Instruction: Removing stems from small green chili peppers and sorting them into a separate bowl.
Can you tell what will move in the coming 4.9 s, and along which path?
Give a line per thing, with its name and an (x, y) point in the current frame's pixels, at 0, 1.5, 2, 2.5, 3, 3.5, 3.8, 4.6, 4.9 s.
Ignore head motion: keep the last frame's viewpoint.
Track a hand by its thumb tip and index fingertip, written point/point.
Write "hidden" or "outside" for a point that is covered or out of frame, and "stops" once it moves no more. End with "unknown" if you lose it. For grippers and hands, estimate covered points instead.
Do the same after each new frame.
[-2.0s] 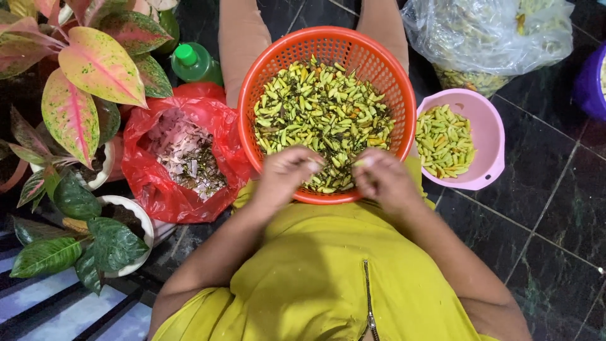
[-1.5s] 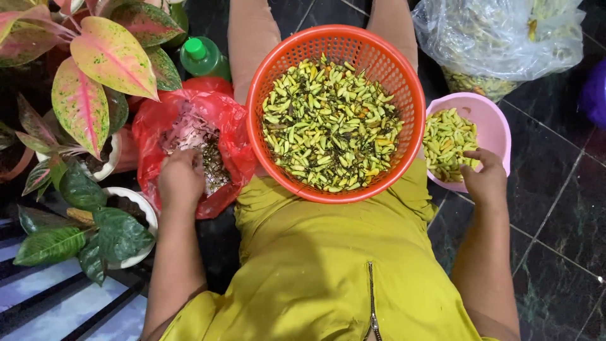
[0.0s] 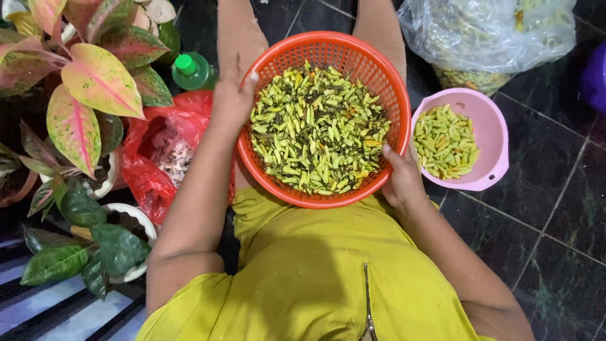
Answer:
orange plastic colander basket: (324, 119) (358, 113) (381, 121) (398, 112) (397, 112) (407, 108) (399, 110) (397, 26) (401, 101)
red plastic bag of scraps: (170, 154) (170, 154) (170, 154) (154, 157) (168, 169) (199, 141) stops
left hand: (256, 75)/(243, 54) (189, 90)/(185, 76) (186, 110)/(191, 104) (224, 122)/(231, 116) (239, 131)/(245, 124) (275, 113)/(277, 101) (273, 101)/(279, 95) (271, 9)/outside (300, 71)/(312, 60)
right hand: (385, 145)/(395, 125) (431, 115)/(425, 109) (442, 131)/(436, 129) (459, 130)/(458, 120) (460, 128)/(456, 123) (459, 131)/(449, 127) (457, 130)/(449, 127) (518, 47)/(510, 35) (470, 127)/(481, 116)

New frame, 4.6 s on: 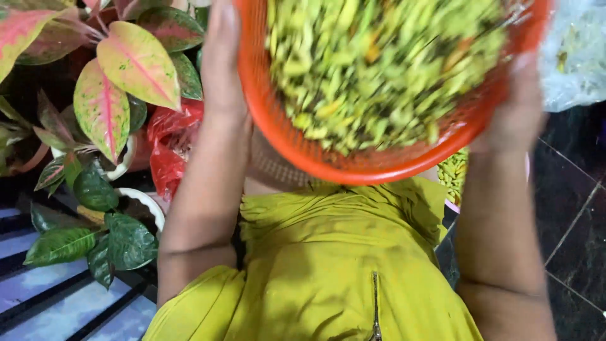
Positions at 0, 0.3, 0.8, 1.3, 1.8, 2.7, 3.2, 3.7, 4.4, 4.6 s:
orange plastic colander basket: (388, 52) (394, 122) (395, 151) (368, 151) (330, 154) stops
small yellow-green chili pepper: hidden hidden hidden (266, 80) (262, 128) (352, 174) (362, 181) hidden hidden hidden
left hand: (236, 34)/outside (278, 92)/(291, 74) (323, 88)/(326, 81) (262, 86)/(259, 73) (255, 128)/(252, 121) (339, 175)/(342, 172) (353, 174)/(358, 171) (362, 164)/(366, 161) (365, 170)/(370, 170) (366, 171)/(369, 167)
right hand: (524, 63)/(513, 45) (467, 138)/(478, 124) (472, 159)/(477, 147) (448, 150)/(451, 138) (398, 142)/(404, 128) (356, 184)/(359, 172) (369, 187)/(369, 177) (372, 168)/(375, 161) (382, 174)/(382, 167) (377, 169)/(378, 163)

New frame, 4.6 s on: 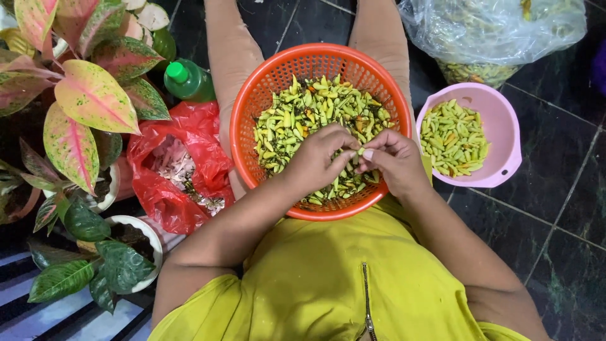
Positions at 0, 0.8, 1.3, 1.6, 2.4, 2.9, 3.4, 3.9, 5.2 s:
small green chili pepper: (362, 152) (359, 153) (383, 142) (383, 146) hidden hidden hidden hidden hidden
small green chili pepper: hidden hidden hidden hidden (356, 145) (356, 144) (382, 150) (381, 147) hidden
left hand: (352, 152)/(355, 148) (350, 149)/(351, 148) (323, 110)/(324, 114) (296, 79)/(308, 73) (352, 150)/(353, 137) (343, 141)/(349, 139) (303, 90)/(319, 78) (337, 89)/(336, 88) (343, 147)/(346, 145)
right hand: (366, 154)/(367, 148) (361, 159)/(364, 152) (388, 146)/(385, 138) (387, 148)/(387, 139) (365, 146)/(366, 141) (365, 147)/(369, 145) (389, 140)/(386, 135) (389, 131)/(378, 127) (351, 154)/(355, 150)

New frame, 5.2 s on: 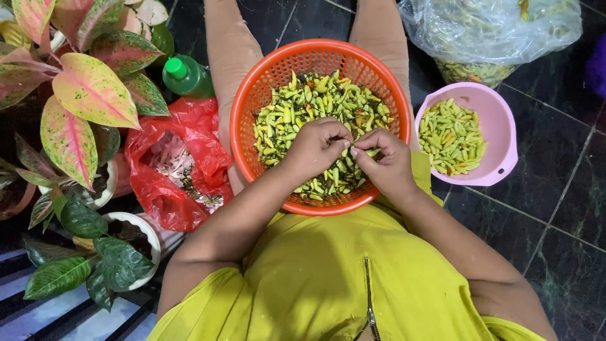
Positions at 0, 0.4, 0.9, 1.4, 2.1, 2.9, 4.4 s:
left hand: (346, 144)/(350, 143) (352, 149)/(355, 147) (349, 143)/(350, 141) (350, 149)/(350, 149) (345, 133)/(347, 130) (351, 149)/(352, 147) (352, 142)/(353, 143)
right hand: (354, 152)/(358, 148) (362, 157)/(366, 151) (361, 154)/(366, 145) (360, 160)/(366, 154) (358, 154)/(359, 149) (364, 147)/(370, 146) (365, 141)/(369, 142)

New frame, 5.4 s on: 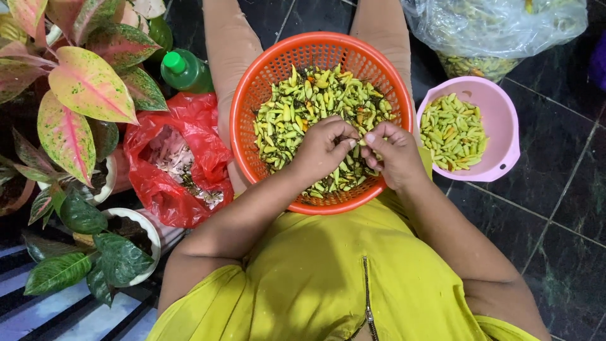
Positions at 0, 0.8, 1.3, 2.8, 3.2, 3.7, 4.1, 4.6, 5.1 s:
small green chili pepper: hidden hidden hidden (352, 132) (371, 131) hidden hidden hidden hidden
left hand: (351, 140)/(353, 138) (330, 141)/(338, 112) (294, 155)/(297, 150) (344, 139)/(342, 127) (336, 127)/(341, 121) (333, 131)/(340, 124) (343, 131)/(348, 128) (335, 124)/(338, 123) (339, 128)/(342, 127)
right hand: (369, 135)/(372, 141) (488, 115)/(478, 109) (382, 138)/(383, 124) (357, 137)/(354, 126) (378, 123)/(368, 115) (354, 138)/(354, 130) (360, 129)/(358, 144) (358, 137)/(356, 128) (352, 138)/(352, 129)

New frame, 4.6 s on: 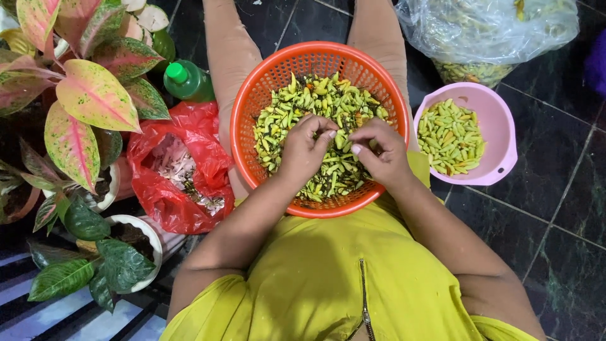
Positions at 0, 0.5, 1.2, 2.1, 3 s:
small green chili pepper: hidden (346, 137) (367, 129) hidden hidden
right hand: (354, 143)/(353, 134) (350, 144)/(349, 135) (370, 130)/(368, 124) (355, 138)/(359, 128) (354, 141)/(358, 136)

